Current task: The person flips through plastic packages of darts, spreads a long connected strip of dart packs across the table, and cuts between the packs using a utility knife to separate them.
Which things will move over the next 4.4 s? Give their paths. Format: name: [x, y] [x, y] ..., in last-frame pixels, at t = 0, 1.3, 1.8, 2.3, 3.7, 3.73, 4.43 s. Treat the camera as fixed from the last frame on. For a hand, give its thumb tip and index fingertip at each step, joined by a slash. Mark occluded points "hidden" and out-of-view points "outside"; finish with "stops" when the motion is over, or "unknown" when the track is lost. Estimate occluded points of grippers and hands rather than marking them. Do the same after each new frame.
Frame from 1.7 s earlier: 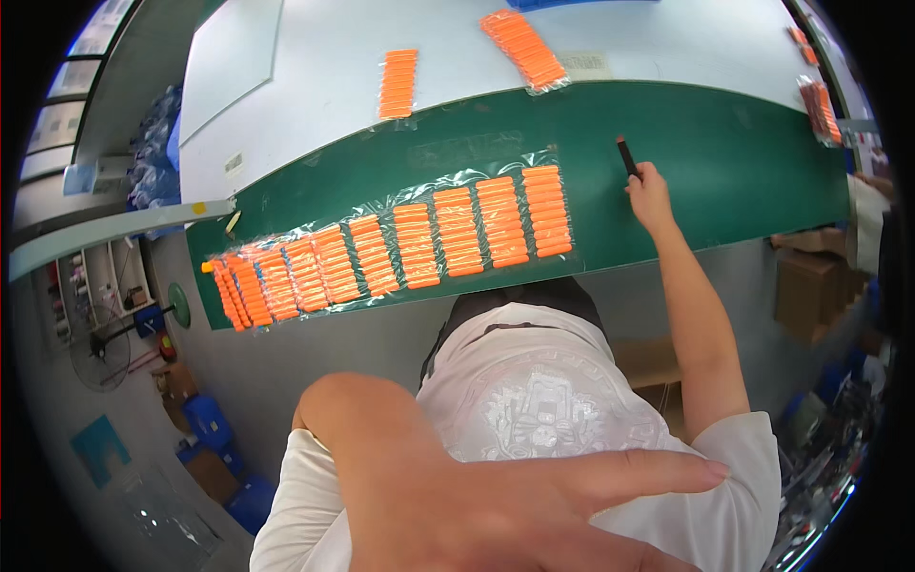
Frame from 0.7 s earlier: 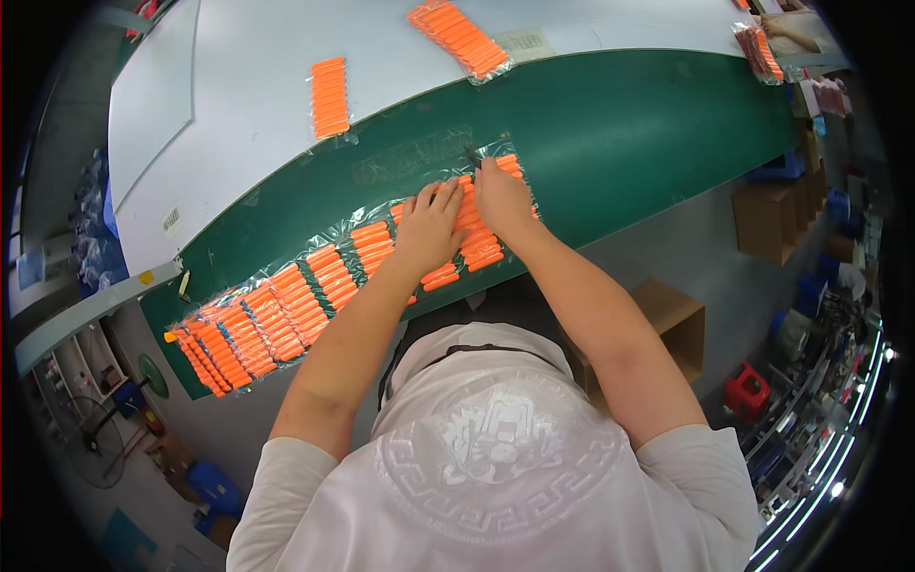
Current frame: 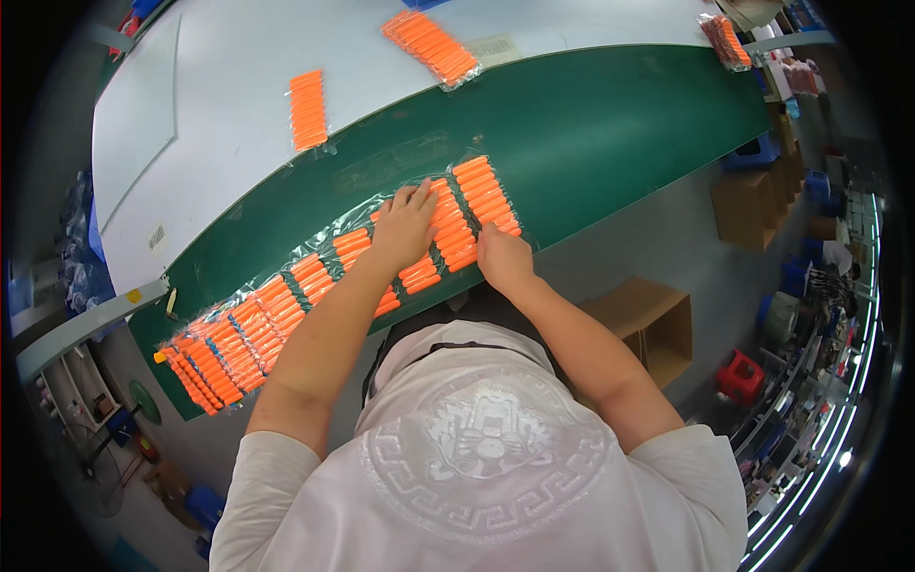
long strip of orange dart packs: [332, 269] [332, 269] [332, 269] [332, 269] [332, 269] [332, 269] [278, 369]
black utility knife: [478, 227] [527, 173] [494, 187] [553, 255] [508, 203] [500, 198] [457, 181]
single orange dart pack: [486, 196] [503, 195] [423, 180] [314, 118] hidden hidden hidden
left hand: [433, 232]/[436, 192] [455, 252]/[463, 221] [410, 175]/[397, 163] [315, 117]/[283, 128] [667, 221]/[619, 252] [866, 388]/[748, 380] unknown
right hand: [482, 237]/[489, 239] [516, 178]/[525, 186] [481, 197]/[480, 208] [545, 257]/[542, 271] [497, 210]/[500, 211] [490, 207]/[494, 207] [438, 200]/[439, 190]

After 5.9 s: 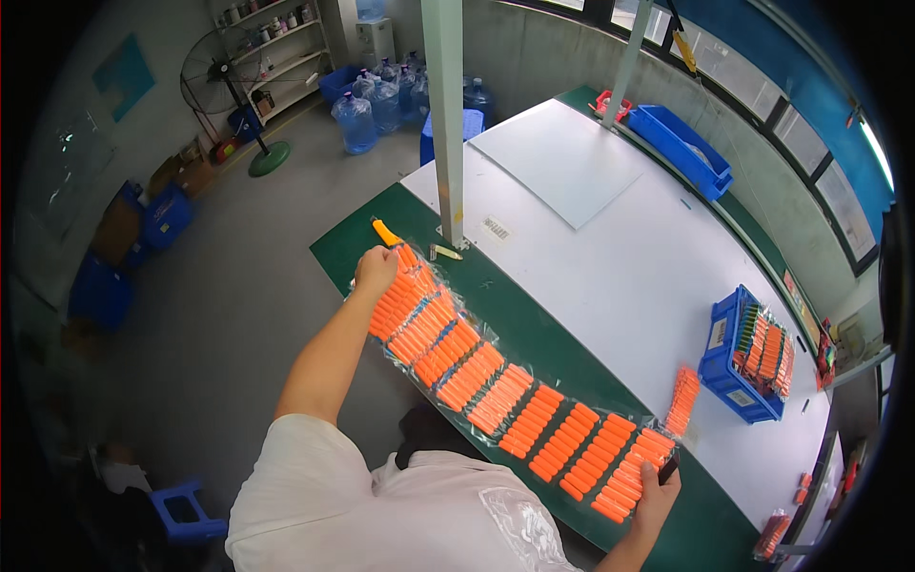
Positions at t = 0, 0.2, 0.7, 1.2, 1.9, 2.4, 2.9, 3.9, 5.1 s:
long strip of orange dart packs: [493, 398] [464, 333] [455, 312] [460, 307] [460, 297] [463, 300] [456, 295] [464, 296] [393, 249]
black utility knife: [668, 470] [653, 461] [626, 461] [618, 463] [599, 462] [589, 470] [587, 462] [585, 469] [728, 492]
yellow utility knife: [385, 232] [386, 237] [419, 220] [427, 215] stops
small pale yellow cutter: [448, 253] [448, 253] [448, 253] [453, 260] [479, 264] [476, 256] stops
small metal blade piece: [433, 253] [433, 253] [433, 253] [433, 253] [433, 253] [436, 255] [436, 263] [469, 240] [475, 246]
left hand: [394, 254]/[390, 259] [387, 233]/[380, 236] [428, 219]/[415, 222] [440, 263]/[439, 255] [470, 260]/[472, 260] [432, 259]/[428, 256] [434, 260]/[429, 256] [477, 256]/[476, 255] [387, 288]/[385, 284]
right hand: [648, 463]/[655, 449] [635, 450]/[642, 440] [609, 448]/[618, 446] [600, 451]/[609, 447] [583, 449]/[594, 444] [575, 456]/[585, 452] [572, 448]/[580, 446] [570, 453]/[578, 451] [715, 479]/[720, 471]

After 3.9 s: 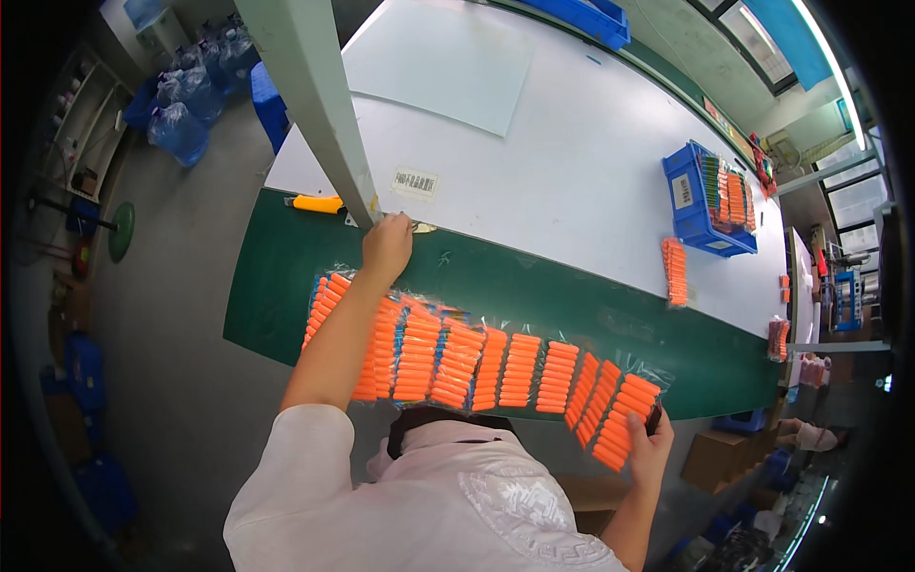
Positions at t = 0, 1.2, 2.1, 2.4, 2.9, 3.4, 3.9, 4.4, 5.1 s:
long strip of orange dart packs: [489, 368] [510, 362] [508, 339] [516, 335] [563, 338] [568, 324] [535, 328] [590, 349] [656, 366]
black utility knife: [653, 419] [770, 393] [752, 415] [757, 408] [754, 429] [763, 428] [771, 405] [775, 375] [786, 387]
left hand: [407, 230]/[405, 229] [328, 324]/[320, 316] [253, 277]/[239, 268] [375, 334]/[377, 351] [385, 298]/[400, 310] [400, 261]/[414, 264] [381, 303]/[389, 292] [487, 336]/[487, 328] [593, 354]/[589, 347]
right hand: [634, 412]/[637, 403] [758, 386]/[757, 374] [738, 407]/[741, 394] [744, 401]/[745, 397] [746, 421]/[744, 422] [757, 422]/[753, 429] [762, 402]/[764, 390] [769, 374]/[768, 367] [781, 386]/[781, 381]

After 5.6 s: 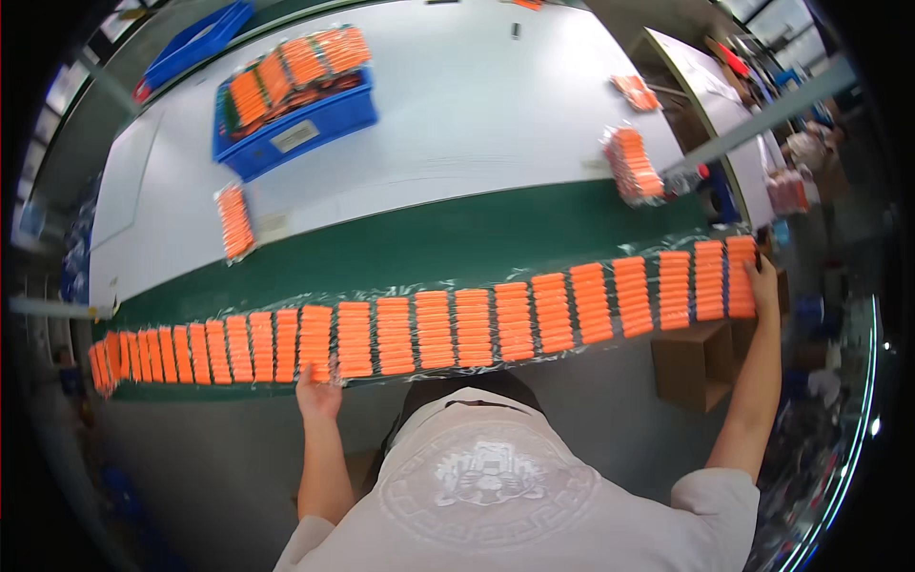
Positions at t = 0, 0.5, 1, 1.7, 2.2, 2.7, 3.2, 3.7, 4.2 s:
long strip of orange dart packs: [433, 330] [473, 318] [469, 309] [446, 323] [431, 320] [427, 322] [489, 306] stops
black utility knife: [758, 260] [747, 257] [728, 249] [719, 245] [700, 247] [699, 250] [704, 256] [703, 300] [693, 255]
left hand: [308, 363]/[317, 353] [315, 362]/[319, 357] [336, 364]/[343, 359] [395, 380]/[386, 385] [553, 396]/[544, 401] [562, 399]/[554, 405] [579, 388]/[569, 392] [643, 321]/[632, 315] [678, 266]/[684, 243]
right hand: [747, 262]/[747, 252] [736, 257]/[736, 258] [720, 251]/[721, 252] [711, 248]/[706, 246] [694, 249]/[688, 247] [694, 248]/[686, 250] [701, 251]/[695, 260] [701, 299]/[697, 305] [696, 265]/[694, 260]

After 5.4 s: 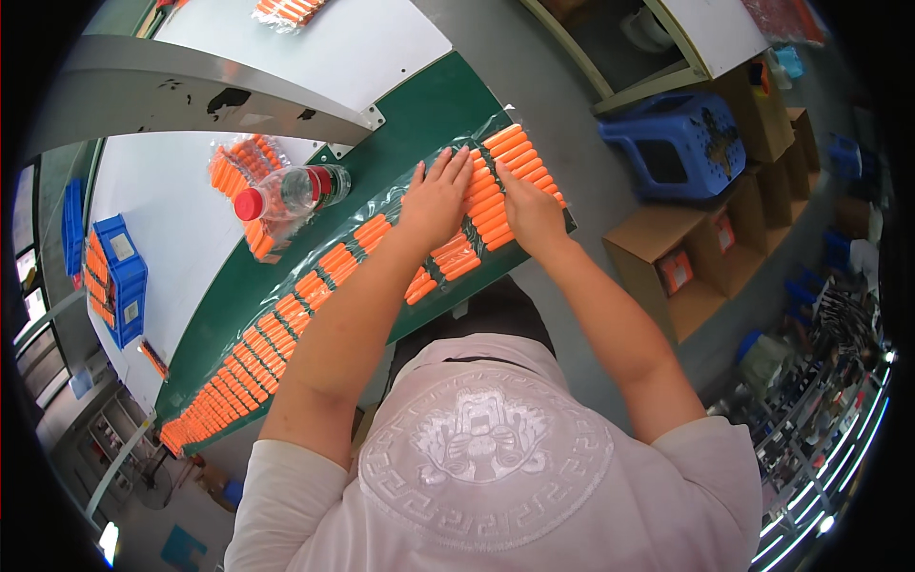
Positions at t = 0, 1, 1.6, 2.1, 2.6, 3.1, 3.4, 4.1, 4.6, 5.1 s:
black utility knife: [500, 174] [539, 251] [443, 164] [468, 220] [498, 281] [414, 225] [397, 191] [470, 305] [383, 247] [377, 252]
left hand: [464, 204]/[470, 157] [438, 227]/[433, 181] [426, 233]/[420, 188] [447, 244]/[454, 178] [445, 246]/[455, 181] [391, 268]/[384, 226] [394, 267]/[386, 223] [414, 277]/[418, 222] [367, 284]/[354, 246] [367, 283]/[353, 245]
right hand: [509, 194]/[501, 166] [544, 277]/[540, 244] [452, 190]/[440, 159] [477, 241]/[469, 208] [510, 300]/[505, 271] [428, 249]/[415, 219] [408, 221]/[397, 190] [480, 328]/[472, 302] [397, 268]/[384, 242] [391, 271]/[379, 243]

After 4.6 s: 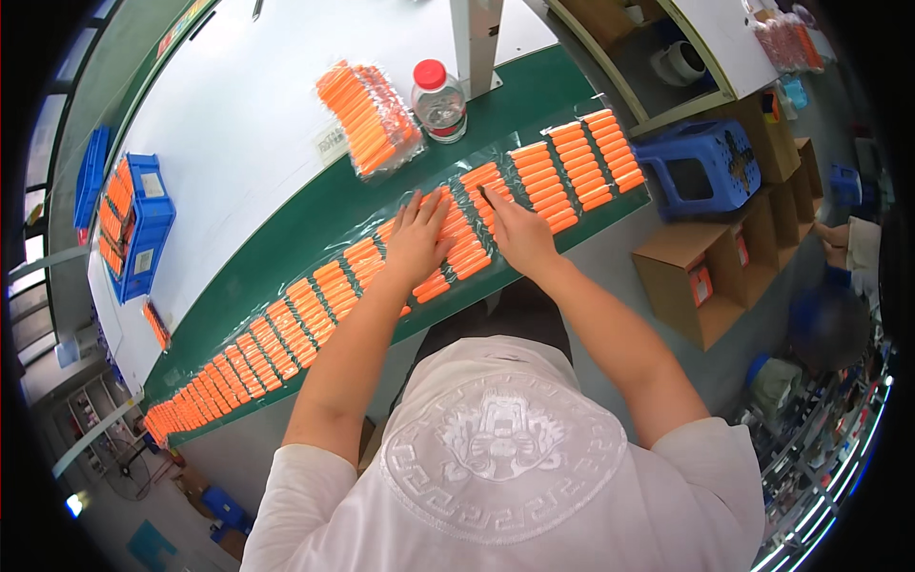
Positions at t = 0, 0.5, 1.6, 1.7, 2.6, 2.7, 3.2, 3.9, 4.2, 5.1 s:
black utility knife: [486, 196] [469, 208] [464, 256] [437, 237] [444, 243] [442, 245] [475, 315] [376, 216] [390, 234] [439, 323]
left hand: [451, 241]/[445, 199] [449, 241]/[444, 199] [414, 259]/[406, 221] [415, 260]/[406, 220] [420, 254]/[414, 211] [427, 256]/[424, 208] [428, 264]/[428, 210] [383, 276]/[370, 240] [383, 278]/[371, 242] [395, 276]/[385, 228]
right hand: [496, 219]/[489, 190] [481, 228]/[472, 198] [479, 272]/[466, 244] [457, 257]/[442, 230] [452, 263]/[445, 234] [452, 263]/[445, 235] [491, 332]/[483, 306] [383, 237]/[376, 210] [400, 256]/[393, 226] [449, 345]/[443, 320]

